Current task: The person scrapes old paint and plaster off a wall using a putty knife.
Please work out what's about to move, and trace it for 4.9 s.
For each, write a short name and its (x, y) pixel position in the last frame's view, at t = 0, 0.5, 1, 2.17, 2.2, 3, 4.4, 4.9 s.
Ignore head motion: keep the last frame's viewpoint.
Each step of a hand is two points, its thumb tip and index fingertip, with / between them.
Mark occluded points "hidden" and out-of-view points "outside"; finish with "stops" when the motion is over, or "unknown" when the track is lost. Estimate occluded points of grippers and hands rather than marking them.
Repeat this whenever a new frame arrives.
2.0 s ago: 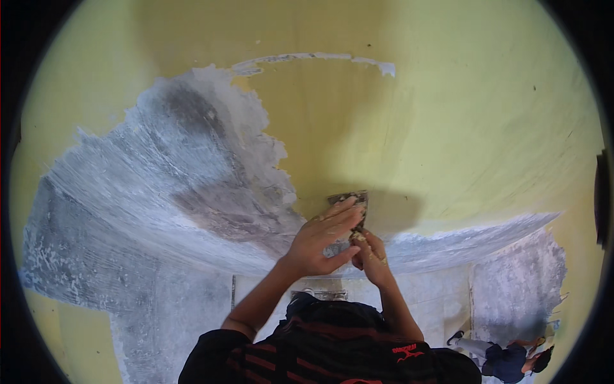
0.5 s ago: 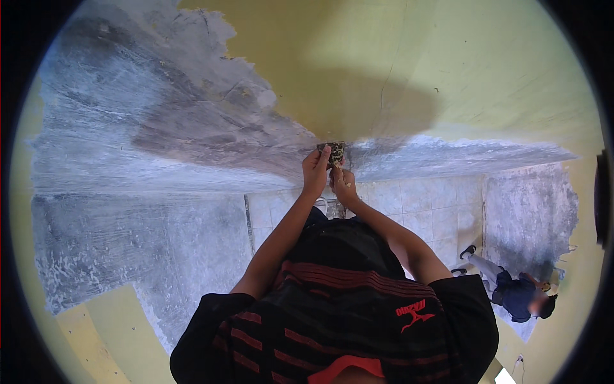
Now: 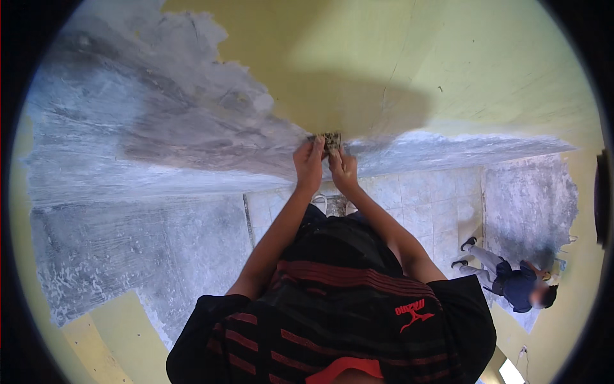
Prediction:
wooden-handled putty knife: (332, 148) (326, 160) (324, 159) (327, 158) (328, 158) (319, 149) stops
left hand: (319, 142)/(328, 148) (317, 150)/(326, 155) (317, 147)/(323, 150) (318, 144)/(323, 149) (320, 144)/(324, 150) (308, 134)/(315, 140) (305, 139)/(314, 143) (305, 138)/(314, 141)
right hand: (332, 151)/(330, 166) (330, 166)/(330, 181) (326, 162)/(326, 177) (327, 161)/(328, 175) (328, 162)/(328, 176) (319, 154)/(320, 170) stops

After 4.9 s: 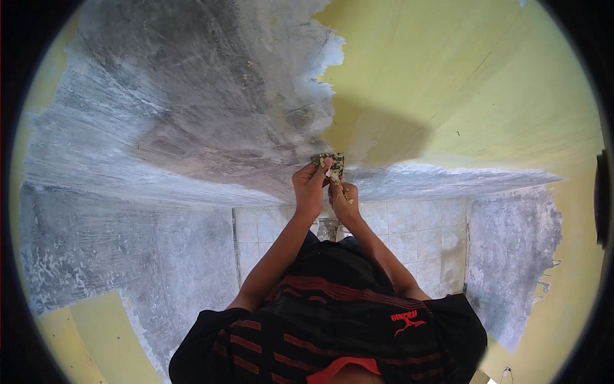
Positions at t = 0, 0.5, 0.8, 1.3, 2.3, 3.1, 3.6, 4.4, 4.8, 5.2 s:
wooden-handled putty knife: (335, 173) (334, 172) (332, 173) (337, 166) (339, 156) (344, 138) (365, 194) (325, 178) (323, 183) (337, 171)
left hand: (326, 161)/(332, 164) (325, 159)/(332, 163) (326, 160)/(331, 165) (329, 155)/(331, 168) (326, 145)/(328, 163) (327, 122)/(330, 148) (300, 210)/(296, 202) (312, 175)/(315, 169) (313, 174)/(312, 182) (327, 164)/(322, 175)
right hand: (332, 178)/(331, 196) (332, 178)/(330, 194) (329, 177)/(328, 196) (333, 174)/(330, 192) (335, 165)/(332, 188) (343, 158)/(336, 180) (370, 205)/(380, 204) (350, 205)/(348, 207) (369, 207)/(370, 201) (348, 184)/(332, 193)

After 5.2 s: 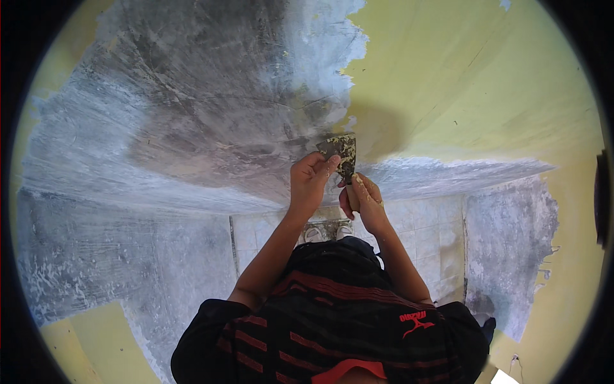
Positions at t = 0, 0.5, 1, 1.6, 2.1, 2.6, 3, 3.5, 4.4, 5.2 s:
wooden-handled putty knife: (345, 165) (345, 161) (343, 160) (348, 155) (340, 159) (343, 151) (335, 154) (341, 142) (328, 155) (334, 154)
left hand: (336, 158)/(331, 169) (332, 146)/(333, 163) (333, 143)/(333, 159) (333, 138)/(338, 150) (330, 141)/(332, 153) (334, 132)/(333, 145) (324, 137)/(324, 150) (330, 122)/(329, 137) (318, 137)/(311, 159) (326, 135)/(320, 157)
right hand: (356, 176)/(341, 187) (346, 170)/(340, 185) (344, 169)/(337, 183) (348, 165)/(340, 175) (338, 168)/(330, 183) (340, 163)/(332, 180) (332, 166)/(325, 185) (338, 155)/(331, 177) (324, 167)/(320, 187) (329, 167)/(328, 185)

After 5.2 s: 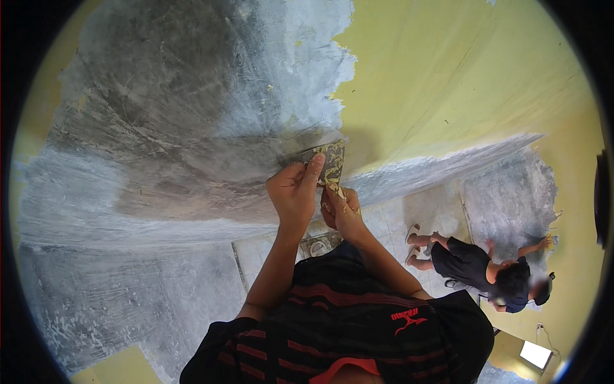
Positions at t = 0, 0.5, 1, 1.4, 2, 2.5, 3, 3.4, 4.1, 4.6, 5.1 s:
wooden-handled putty knife: (330, 175) (329, 171) (332, 169) (336, 162) (336, 150) (331, 159) (337, 171) (340, 170) (344, 155) (340, 158) (349, 119)
left hand: (319, 157)/(316, 180) (314, 151)/(313, 177) (319, 150)/(313, 180) (319, 142)/(314, 171) (317, 123)/(317, 154) (306, 195)/(310, 178) (329, 170)/(344, 158) (333, 162)/(347, 152) (335, 148)/(350, 143) (329, 151)/(344, 143) (336, 122)/(356, 113)
right hand: (327, 188)/(328, 206) (326, 181)/(327, 201) (330, 182)/(332, 205) (333, 176)/(335, 199) (334, 162)/(339, 192) (334, 172)/(336, 199) (332, 174)/(334, 203) (333, 169)/(337, 201) (333, 158)/(335, 192) (328, 162)/(335, 196) (336, 132)/(338, 171)

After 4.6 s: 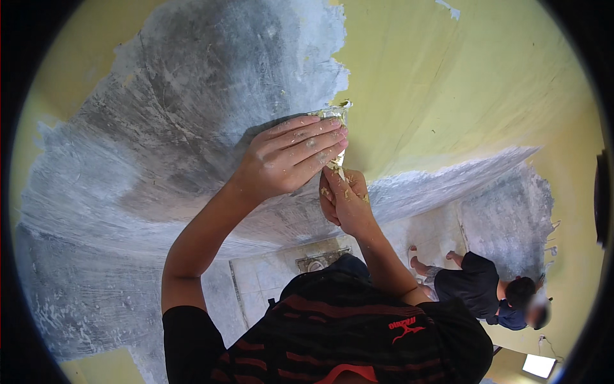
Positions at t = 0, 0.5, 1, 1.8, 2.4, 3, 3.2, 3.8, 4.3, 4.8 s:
wooden-handled putty knife: (337, 158) (344, 123) (341, 163) (327, 163) (328, 163) (329, 166) (330, 165) (327, 161) (330, 163) (337, 151)
left hand: (327, 151)/(340, 144) (333, 124)/(349, 116) (334, 157)/(347, 149) (324, 154)/(338, 143) (324, 153)/(340, 143) (323, 154)/(339, 144) (326, 156)/(341, 142) (327, 149)/(342, 138) (327, 154)/(342, 141) (333, 142)/(345, 129)
right hand: (327, 164)/(332, 195) (333, 135)/(335, 170) (336, 165)/(339, 194) (340, 155)/(326, 193) (344, 156)/(320, 194) (345, 158)/(329, 199) (347, 157)/(329, 197) (346, 149)/(325, 190) (345, 153)/(330, 193) (354, 142)/(335, 183)

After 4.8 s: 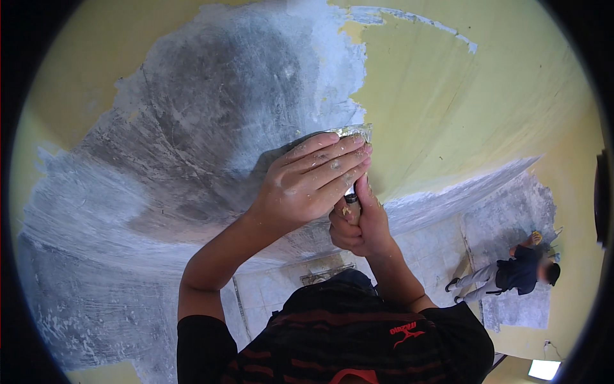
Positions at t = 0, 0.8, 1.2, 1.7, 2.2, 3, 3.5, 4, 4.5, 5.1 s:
wooden-handled putty knife: (349, 186) (343, 205) (348, 180) (340, 203) (338, 198) (338, 201) (342, 172) (333, 180) (338, 141) (340, 177)
left hand: (346, 178)/(358, 165) (341, 192)/(352, 181) (344, 168)/(356, 156) (336, 188)/(348, 179) (333, 181)/(349, 173) (334, 184)/(350, 177) (337, 157)/(359, 145) (326, 161)/(350, 148) (330, 121)/(363, 105) (335, 156)/(355, 143)
right hand: (365, 174)/(347, 216) (356, 190)/(342, 231) (360, 164)/(345, 208) (350, 188)/(342, 232) (348, 182)/(335, 224) (352, 184)/(340, 231) (359, 152)/(342, 205) (353, 157)/(335, 215) (365, 119)/(343, 189) (358, 153)/(342, 213)

